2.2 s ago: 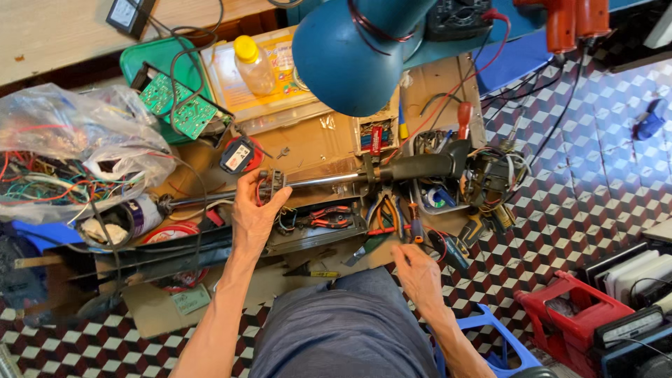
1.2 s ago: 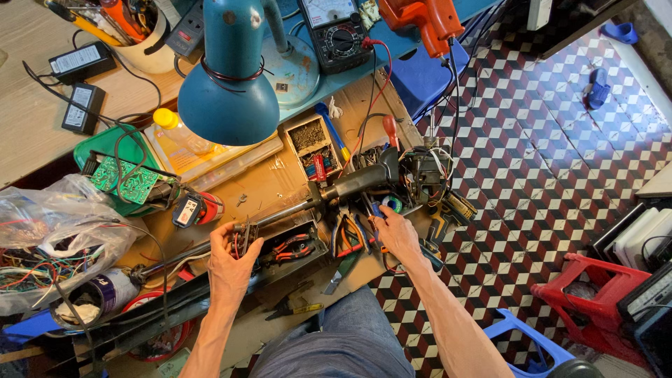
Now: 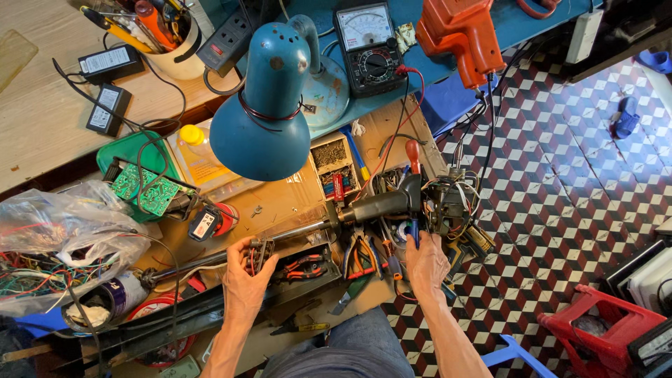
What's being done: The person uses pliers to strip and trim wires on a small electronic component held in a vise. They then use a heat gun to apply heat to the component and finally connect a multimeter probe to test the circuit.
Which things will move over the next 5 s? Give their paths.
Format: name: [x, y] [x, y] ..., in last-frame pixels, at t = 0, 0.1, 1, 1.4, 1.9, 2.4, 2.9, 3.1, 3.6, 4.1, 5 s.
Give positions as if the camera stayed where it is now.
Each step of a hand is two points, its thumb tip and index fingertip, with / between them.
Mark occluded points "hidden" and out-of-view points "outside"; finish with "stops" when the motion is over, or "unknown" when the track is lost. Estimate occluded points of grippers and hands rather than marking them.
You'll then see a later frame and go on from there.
small push-button switch assembly: [258, 255] [258, 254] [258, 248] [260, 246] [261, 245] [263, 244] [267, 242] [263, 240] [251, 237] stops
orange-handled needle-nose pliers: hidden hidden hidden [406, 233] [391, 232] [411, 289] [353, 255] [331, 235] [272, 257] [269, 253] [265, 250]
left hand: [275, 257]/[251, 241] [274, 255]/[251, 240] [273, 248]/[249, 234] [275, 247]/[252, 232] [276, 246]/[254, 231] [273, 251]/[260, 227] [278, 249]/[265, 226] [275, 244]/[259, 225] [259, 238]/[245, 227] stops
right hand: [410, 236]/[420, 232] [407, 239]/[420, 230] [395, 218]/[395, 224] [413, 232]/[410, 240] [401, 236]/[393, 243] [418, 289]/[397, 287] [349, 279]/[344, 273] [333, 252]/[326, 248] [271, 263]/[265, 278] [268, 256]/[261, 273] [264, 253]/[259, 270]

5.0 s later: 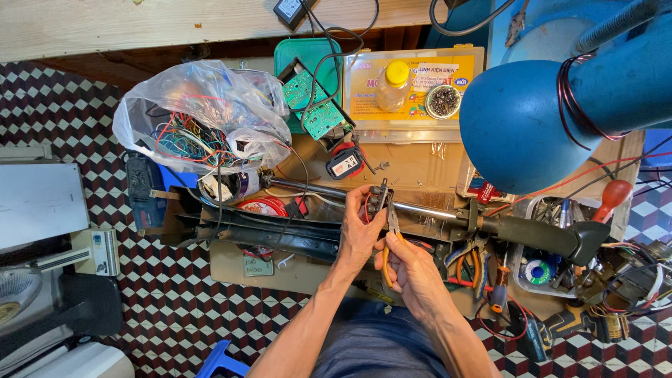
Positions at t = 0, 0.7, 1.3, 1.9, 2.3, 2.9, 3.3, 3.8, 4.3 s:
small push-button switch assembly: [376, 202] [379, 202] [380, 201] [382, 202] [385, 209] [393, 214] stops
orange-handled needle-nose pliers: [394, 232] [398, 233] [398, 232] [417, 239] [422, 243] [439, 248] [440, 247] [439, 247] [434, 252]
left hand: [385, 211]/[372, 190] [389, 214]/[375, 189] [388, 214]/[375, 189] [390, 213]/[376, 188] [399, 221]/[386, 189] [403, 226]/[399, 198] stops
right hand: [393, 235]/[377, 247] [395, 236]/[387, 252] [394, 234]/[381, 250] [417, 241]/[400, 257] [421, 244]/[405, 262] [437, 254]/[421, 267] [438, 252]/[423, 266] [438, 254]/[422, 266] [431, 260]/[420, 272]

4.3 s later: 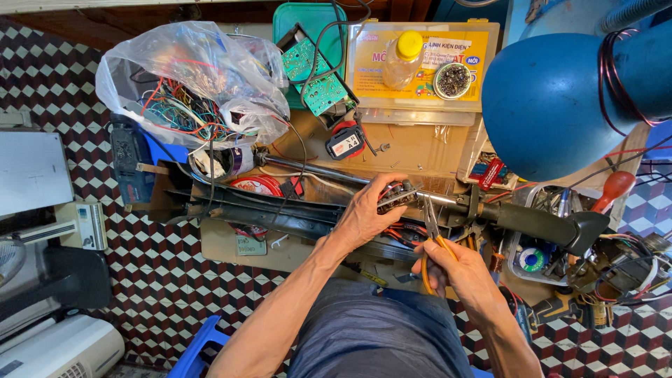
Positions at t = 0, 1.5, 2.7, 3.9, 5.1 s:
small push-button switch assembly: [397, 195] [395, 194] [392, 192] [380, 180] [370, 178]
orange-handled needle-nose pliers: [434, 234] [443, 228] [447, 226] [421, 220] [391, 209]
left hand: [403, 209]/[401, 177] [400, 208]/[395, 179] [402, 208]/[396, 176] [391, 190]/[383, 166] [375, 180]/[366, 167]
right hand: [430, 243]/[417, 254] [444, 238]/[457, 261] [444, 235]/[458, 253] [420, 228]/[418, 256] [388, 217]/[378, 233]

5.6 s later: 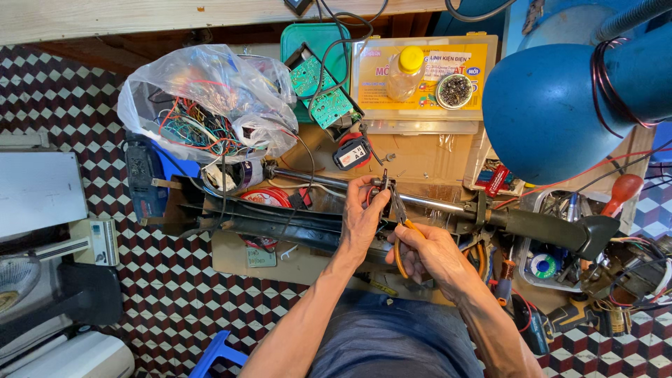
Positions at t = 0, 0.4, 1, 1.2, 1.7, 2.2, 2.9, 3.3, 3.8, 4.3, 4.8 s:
orange-handled needle-nose pliers: [403, 218] [410, 220] stops
right hand: [402, 228]/[392, 242] [410, 228]/[407, 254] [415, 230]/[417, 252] [418, 230]/[420, 254] [418, 230]/[416, 252] [417, 229]/[417, 260] [416, 228]/[416, 260] [414, 228]/[414, 260] [416, 226]/[414, 253] [412, 228]/[409, 255] [413, 229]/[412, 261]

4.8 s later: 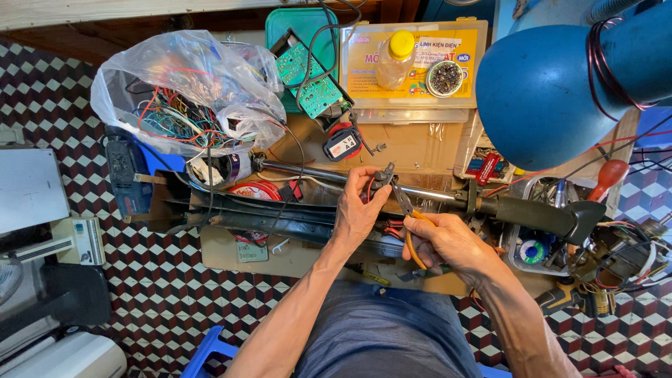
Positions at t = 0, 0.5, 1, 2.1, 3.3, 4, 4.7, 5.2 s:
small push-button switch assembly: [380, 180] [381, 180] [383, 180] [384, 180] [388, 184] stops
orange-handled needle-nose pliers: [410, 211] [411, 210] [411, 210] [412, 212] [440, 208] [443, 209] [439, 212] [437, 214]
left hand: [388, 188]/[377, 171] [389, 188]/[378, 171] [389, 189]/[379, 172] [389, 188]/[379, 171] [398, 198]/[389, 167] stops
right hand: [408, 218]/[408, 251] [408, 218]/[414, 248] [409, 218]/[414, 246] [409, 217]/[410, 249] [440, 214]/[426, 227] [443, 215]/[430, 228] [439, 217]/[426, 232] [436, 220]/[424, 235]

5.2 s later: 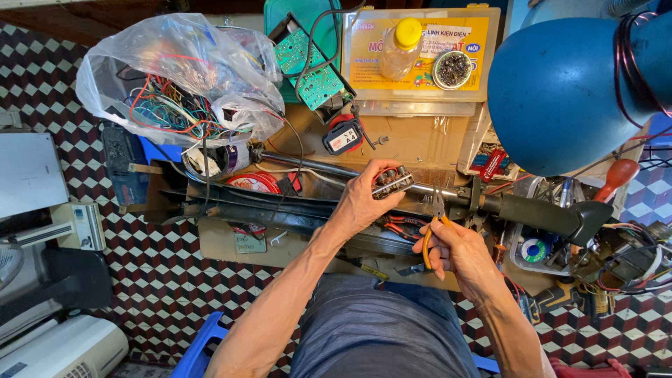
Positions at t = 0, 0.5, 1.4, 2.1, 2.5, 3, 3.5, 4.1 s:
small push-button switch assembly: [392, 182] [393, 185] [398, 193] stops
orange-handled needle-nose pliers: [439, 214] [443, 204] [452, 180] stops
left hand: [402, 195]/[396, 167] [403, 198]/[390, 170] [396, 209]/[392, 178] stops
right hand: [437, 220]/[424, 235] [440, 211]/[425, 221] [430, 190]/[427, 195] [434, 189]/[428, 197] stops

